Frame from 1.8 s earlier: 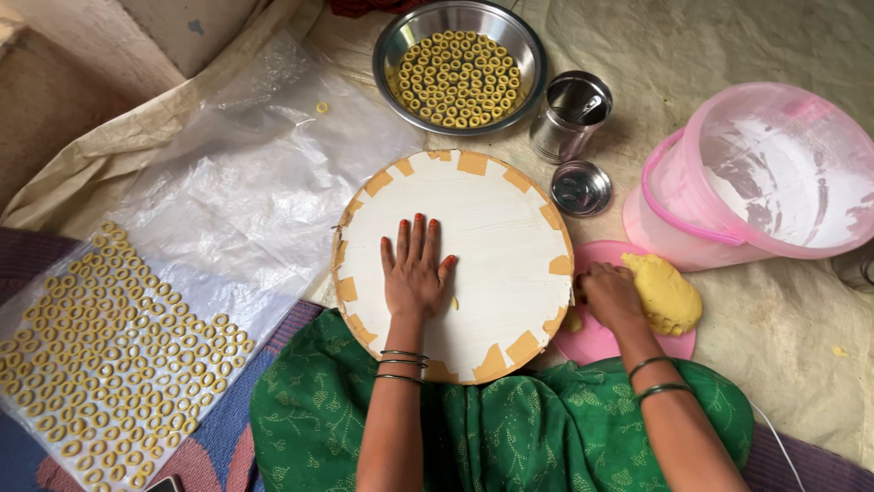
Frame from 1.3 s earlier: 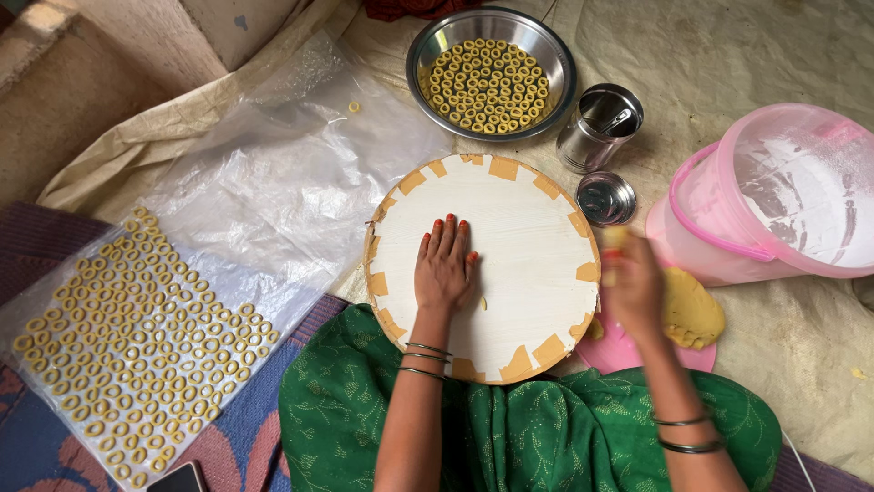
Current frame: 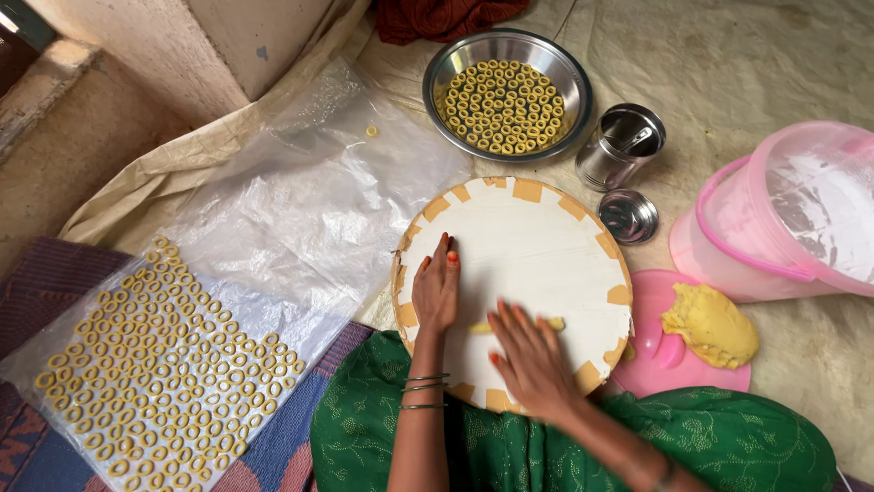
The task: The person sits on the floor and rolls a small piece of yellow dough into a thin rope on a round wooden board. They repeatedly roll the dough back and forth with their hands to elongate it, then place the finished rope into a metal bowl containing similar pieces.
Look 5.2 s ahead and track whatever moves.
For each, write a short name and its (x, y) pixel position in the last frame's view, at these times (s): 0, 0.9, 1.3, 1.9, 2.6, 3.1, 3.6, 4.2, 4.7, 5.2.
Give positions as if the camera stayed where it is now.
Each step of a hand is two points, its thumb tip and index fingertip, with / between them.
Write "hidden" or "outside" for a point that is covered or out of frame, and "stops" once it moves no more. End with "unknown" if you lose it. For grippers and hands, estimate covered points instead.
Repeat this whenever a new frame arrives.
yellow dough rope: (516, 325) (520, 285) (521, 319) (522, 285) (521, 247) (540, 318) (530, 242) (552, 301) (533, 244) (540, 314)
left hand: (455, 250)/(444, 232) (465, 253)/(449, 235) (469, 255)/(452, 236) (472, 250)/(456, 233) (472, 252)/(452, 235) (471, 252)/(452, 234) (470, 253)/(448, 236) (466, 255)/(450, 235) (422, 260)/(428, 234) (426, 258)/(433, 236)
right hand: (493, 353)/(495, 309) (484, 279)/(488, 239) (511, 347)/(502, 304) (511, 279)/(516, 239) (522, 205)/(527, 174) (552, 348)/(556, 301) (536, 199)/(548, 169) (535, 322)/(534, 279) (468, 203)/(477, 171) (487, 360)/(485, 315)

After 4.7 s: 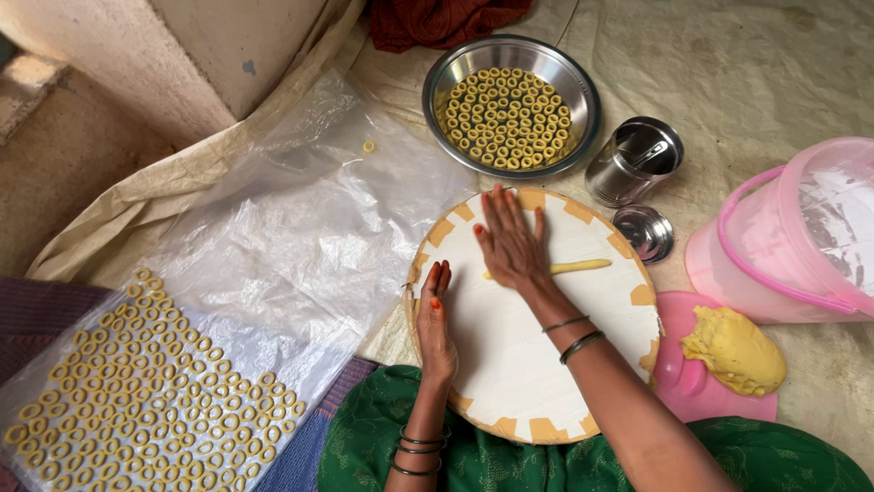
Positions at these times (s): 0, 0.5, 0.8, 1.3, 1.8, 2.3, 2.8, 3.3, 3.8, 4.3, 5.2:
yellow dough rope: (548, 269) (561, 349) (548, 309) (541, 303) (544, 316) (540, 277) (545, 335) (531, 269) (540, 337) (533, 319) (528, 308)
left hand: (433, 297)/(436, 263) (437, 293)/(441, 265) (435, 289)/(434, 260) (421, 282)/(423, 256) (421, 281)/(421, 254) (421, 274)/(421, 248) (422, 275)/(423, 249) (427, 273)/(426, 249) (437, 296)/(425, 270) (537, 343)/(508, 292) (539, 332)/(517, 282)
right hand: (477, 227)/(485, 192) (504, 399)/(501, 351) (478, 311)/(478, 269) (465, 304)/(459, 264) (467, 330)/(464, 286) (502, 248)/(511, 211) (521, 371)/(523, 323) (494, 226)/(504, 192) (523, 364)/(517, 317) (639, 311)/(648, 277) (626, 310)/(627, 278)

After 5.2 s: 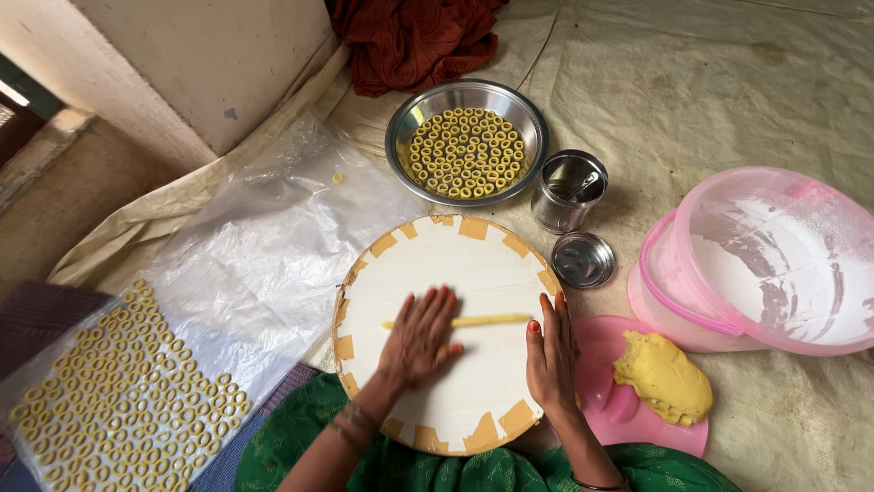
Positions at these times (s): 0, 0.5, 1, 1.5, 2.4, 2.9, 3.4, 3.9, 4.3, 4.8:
yellow dough rope: (457, 323) (458, 318) (454, 293) (461, 345) (457, 325) (461, 317) (465, 308) (463, 329) (457, 289) (461, 337)
left hand: (464, 345)/(451, 299) (485, 317)/(455, 277) (492, 277)/(476, 235) (512, 385)/(486, 331) (518, 356)/(507, 308) (546, 313)/(527, 273) (555, 310)/(542, 268) (548, 355)/(545, 311) (523, 256)/(500, 216) (497, 379)/(474, 325)
right hand: (534, 325)/(545, 296) (559, 315)/(561, 297) (565, 315)/(563, 301) (572, 313)/(571, 302) (574, 314)/(569, 305) (583, 316)/(569, 304) (585, 314)/(570, 303) (587, 317)/(574, 305) (583, 311)/(574, 300) (580, 310)/(575, 301)

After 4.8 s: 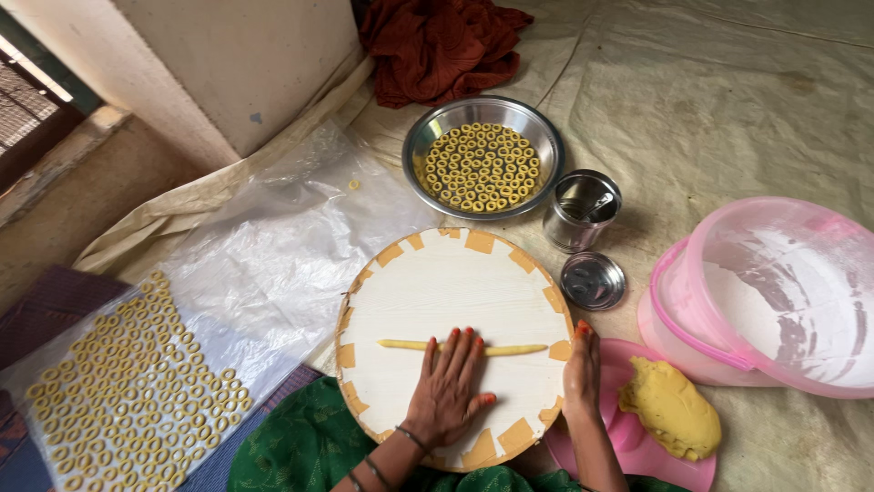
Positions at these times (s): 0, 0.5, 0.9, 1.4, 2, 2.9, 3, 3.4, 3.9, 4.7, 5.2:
yellow dough rope: (463, 348) (463, 306) (464, 319) (462, 363) (461, 308) (462, 305) (462, 296) (458, 341) (454, 331) (455, 365) (459, 308)
left hand: (497, 394)/(477, 337) (466, 270)/(437, 233) (475, 302)/(457, 258) (448, 372)/(428, 320) (444, 273)/(422, 235) (479, 264)/(445, 230) (479, 246)/(445, 213) (483, 355)/(479, 306) (518, 329)/(498, 283) (525, 420)/(521, 362) (530, 282)/(507, 239)

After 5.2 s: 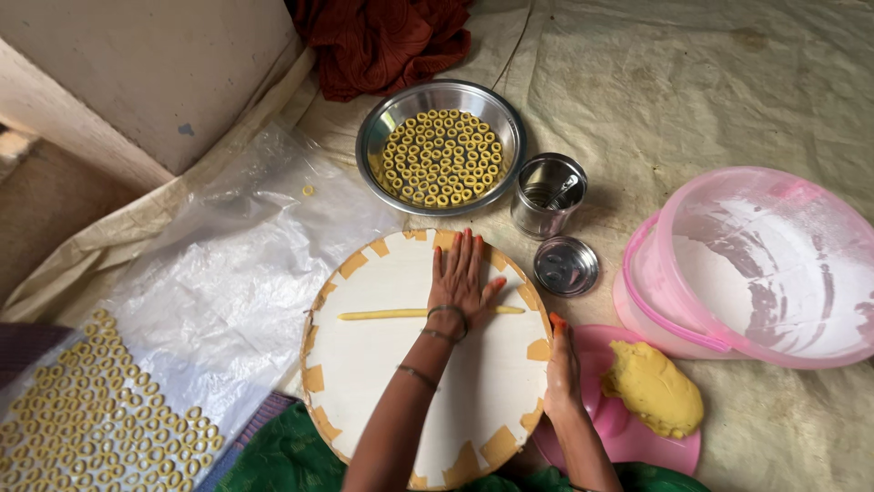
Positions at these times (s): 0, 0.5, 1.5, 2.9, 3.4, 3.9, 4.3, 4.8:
yellow dough rope: (432, 313) (433, 357) (440, 348) (436, 369) (430, 302) stops
left hand: (501, 278)/(474, 235) (516, 392)/(503, 337) (539, 379)/(536, 330) (432, 395)/(408, 343) (413, 261)/(386, 232) (444, 338)/(418, 285) (444, 333)/(419, 285) (443, 334)/(428, 289)
right hand: (565, 325)/(550, 313) (565, 323)/(550, 310) (569, 322)/(551, 312) (569, 322)/(551, 310) (567, 322)/(547, 310) (530, 325)/(551, 302) (464, 328)/(466, 307) (442, 308)/(441, 292)

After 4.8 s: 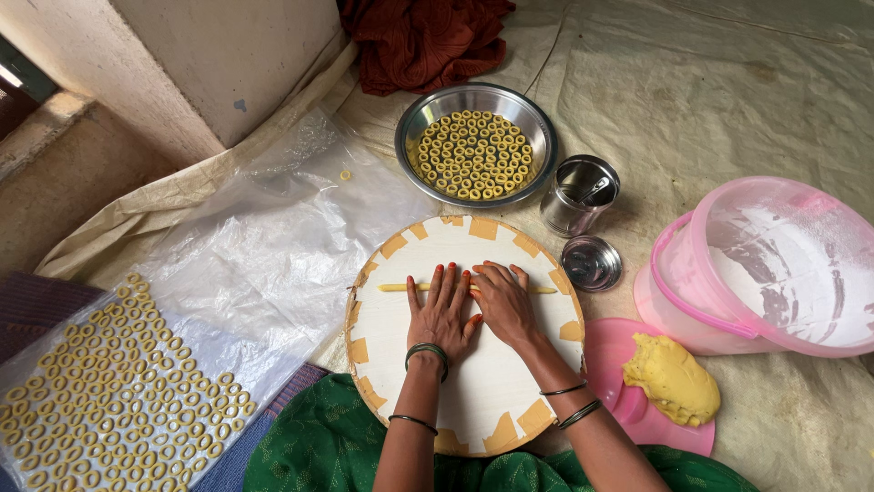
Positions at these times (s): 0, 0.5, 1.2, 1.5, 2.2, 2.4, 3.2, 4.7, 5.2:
yellow dough rope: (467, 287) (424, 288) (422, 287) (422, 287) (424, 286) (424, 285) (434, 288) (448, 310) (451, 327)
short yellow dough strip: hidden (544, 287) (636, 325) (634, 331) (625, 343) stops
left hand: (478, 315)/(465, 272) (481, 316)/(464, 270) (477, 316)/(457, 271) (477, 315)/(455, 270) (476, 299)/(452, 252) (484, 273)/(456, 229) (497, 293)/(482, 251) (524, 327)/(498, 282) (490, 331)/(469, 283)
right hand: (475, 292)/(475, 277) (527, 284)/(528, 275) (654, 314)/(653, 303) (645, 316)/(641, 307) (572, 313)/(582, 301) (569, 307)/(577, 296) (568, 300)/(576, 291) stops

